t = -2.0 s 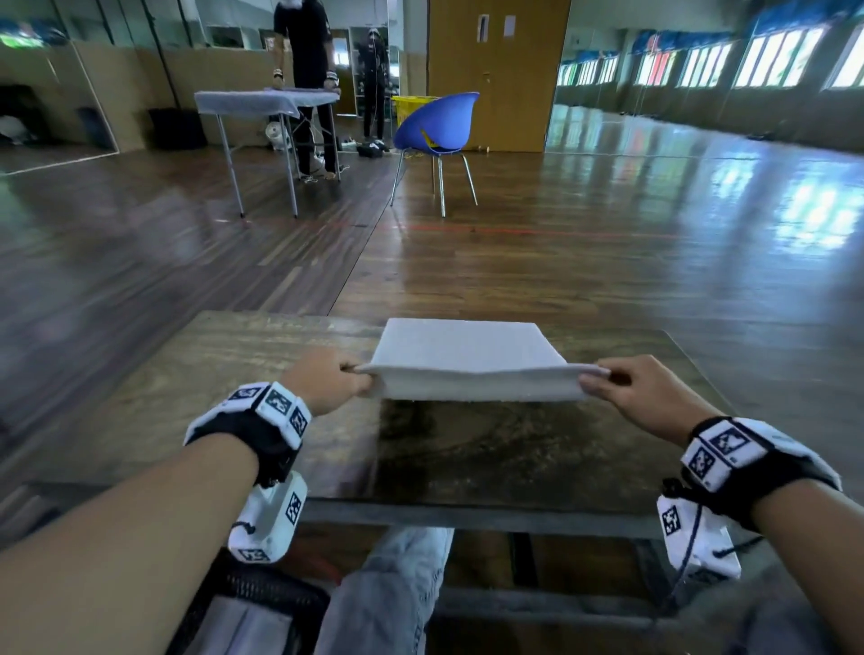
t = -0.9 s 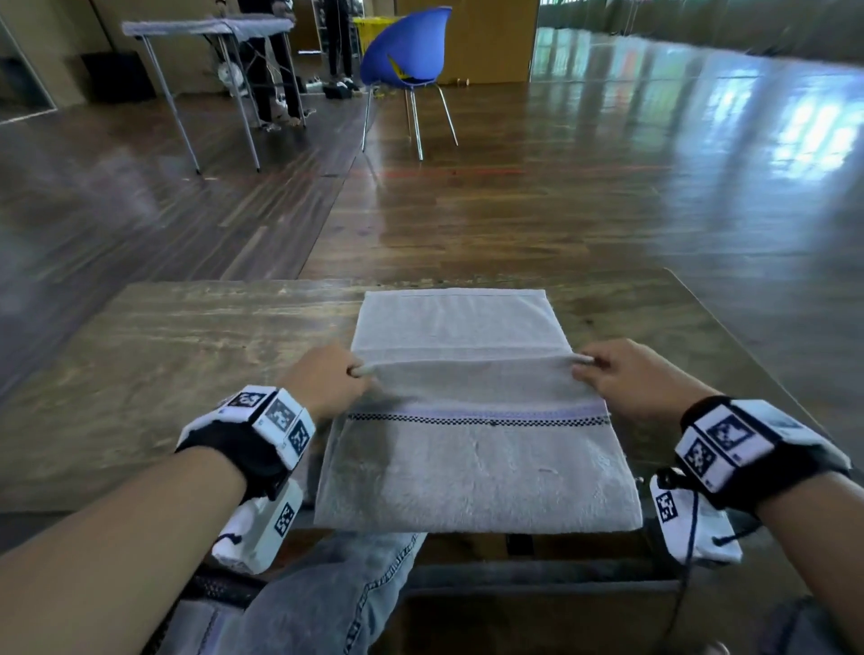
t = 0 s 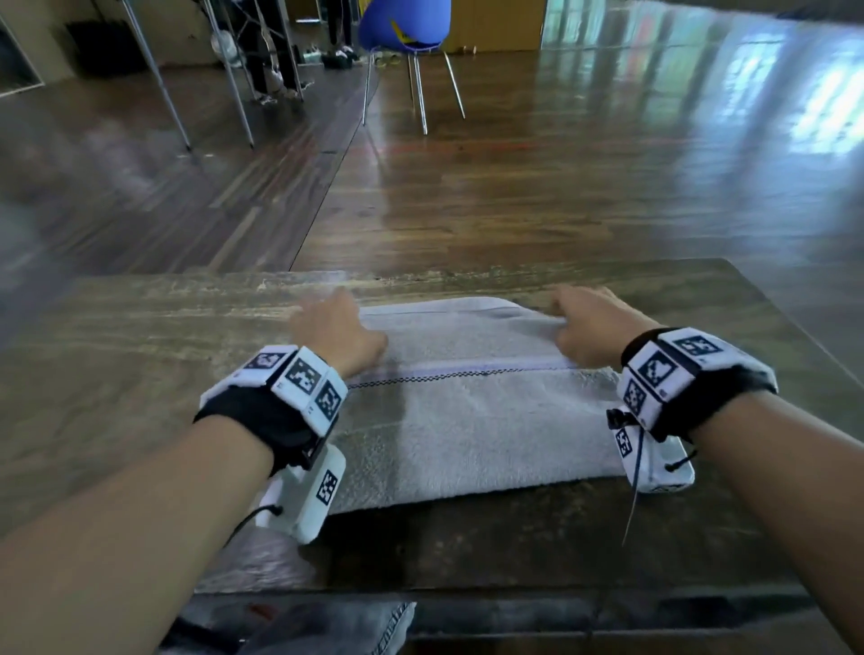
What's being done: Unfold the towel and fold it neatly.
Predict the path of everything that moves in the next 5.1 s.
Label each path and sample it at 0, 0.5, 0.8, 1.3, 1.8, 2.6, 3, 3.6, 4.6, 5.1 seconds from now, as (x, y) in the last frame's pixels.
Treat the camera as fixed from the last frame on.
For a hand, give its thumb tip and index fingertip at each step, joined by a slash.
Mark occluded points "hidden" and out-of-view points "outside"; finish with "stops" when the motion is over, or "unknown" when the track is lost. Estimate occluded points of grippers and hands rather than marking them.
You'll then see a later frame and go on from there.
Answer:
white towel with checkered stripe: (473, 402) (524, 430) (556, 460) (589, 469) (623, 471) (630, 465) (625, 464) (625, 475) (617, 474) (641, 469)
left hand: (378, 337)/(356, 320) (553, 349)/(529, 332) (579, 384)/(563, 386) (637, 380)/(605, 380) (667, 343)/(648, 338) (707, 332)/(675, 327) (687, 338)/(630, 348) (675, 371)/(644, 375) (463, 417)/(461, 429) (504, 465)/(500, 465)
right hand: (567, 334)/(556, 325) (560, 355)/(540, 323) (584, 353)/(578, 341) (633, 344)/(656, 330) (666, 358)/(698, 297) (658, 339)/(666, 322) (659, 343)/(646, 327) (651, 346)/(664, 334) (788, 290)/(799, 289) (778, 285)/(795, 290)

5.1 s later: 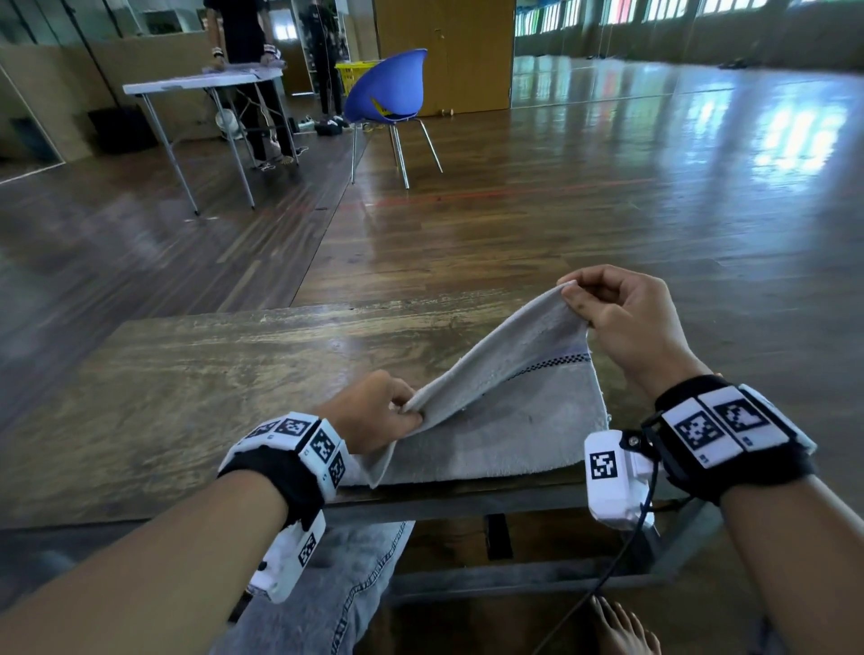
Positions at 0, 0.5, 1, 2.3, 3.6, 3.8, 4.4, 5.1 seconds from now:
white towel with checkered stripe: (499, 405) (464, 395) (449, 352) (447, 426) (438, 336) (439, 371) (440, 369) (443, 350)
left hand: (423, 415)/(423, 419) (362, 344)/(357, 343) (332, 270)/(310, 245) (343, 391)/(332, 398) (325, 372)/(326, 362) (341, 404)/(332, 408) (347, 392)/(331, 393) (353, 305)/(350, 318)
right hand: (560, 288)/(559, 290) (594, 291)/(591, 293) (610, 242)/(608, 245) (538, 370)/(541, 374) (562, 347)/(563, 334) (565, 390)/(571, 389) (543, 363)/(558, 374) (534, 300)/(535, 310)

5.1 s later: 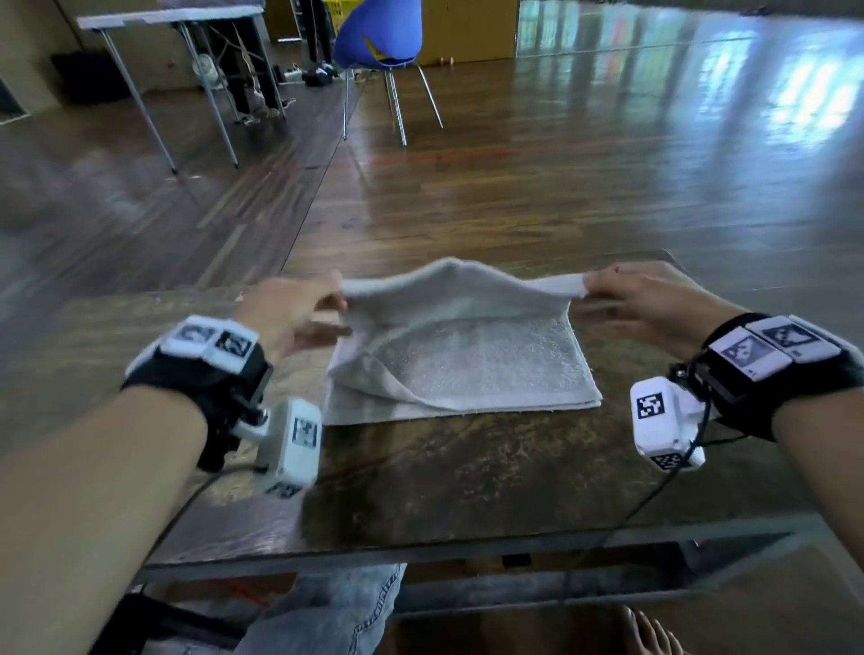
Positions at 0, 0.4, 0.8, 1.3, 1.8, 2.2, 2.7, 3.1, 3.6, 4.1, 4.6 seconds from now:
white towel with checkered stripe: (462, 343) (465, 367) (464, 375) (462, 375) (464, 416) (463, 418) (460, 412) (462, 406) (461, 419) (494, 446) (498, 411)
left hand: (346, 285)/(343, 301) (347, 331)/(347, 368) (328, 385)/(325, 419) (387, 391)/(376, 389) (454, 418)/(447, 384) (449, 431)/(432, 373) (431, 429)/(397, 367) (423, 428)/(396, 444) (362, 477)/(415, 438) (449, 451)/(413, 481) (464, 379)/(438, 415)
right hand: (580, 280)/(580, 292) (596, 354)/(611, 367) (603, 375)/(627, 392) (547, 382)/(541, 362) (451, 453)/(447, 386) (469, 461)/(478, 375) (492, 432)/(529, 357) (521, 452)/(489, 384) (521, 517)/(488, 459) (531, 441)/(540, 458) (540, 373)/(548, 391)

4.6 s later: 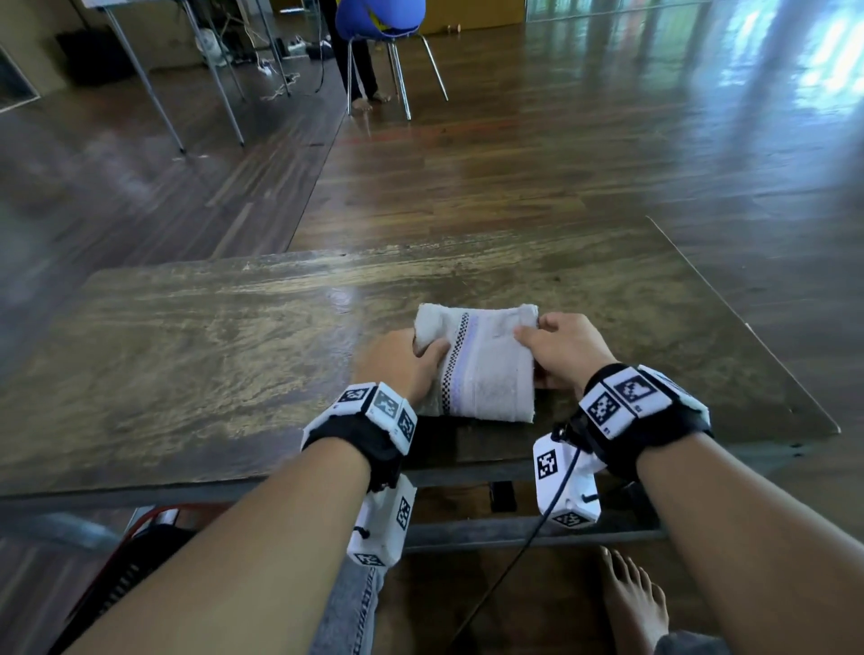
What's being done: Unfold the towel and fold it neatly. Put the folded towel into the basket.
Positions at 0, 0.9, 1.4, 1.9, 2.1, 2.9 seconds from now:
white towel with checkered stripe: (477, 362) (473, 371) (475, 372) (448, 380) (365, 388) outside
left hand: (445, 334)/(422, 365) (472, 362)/(463, 334) (460, 356)/(445, 320) (423, 361)/(404, 358) (343, 371)/(341, 354) outside
right hand: (515, 328)/(523, 345) (478, 339)/(482, 321) (482, 356)/(521, 316) (461, 360)/(509, 329) (399, 352)/(436, 321) (93, 620)/(92, 566)

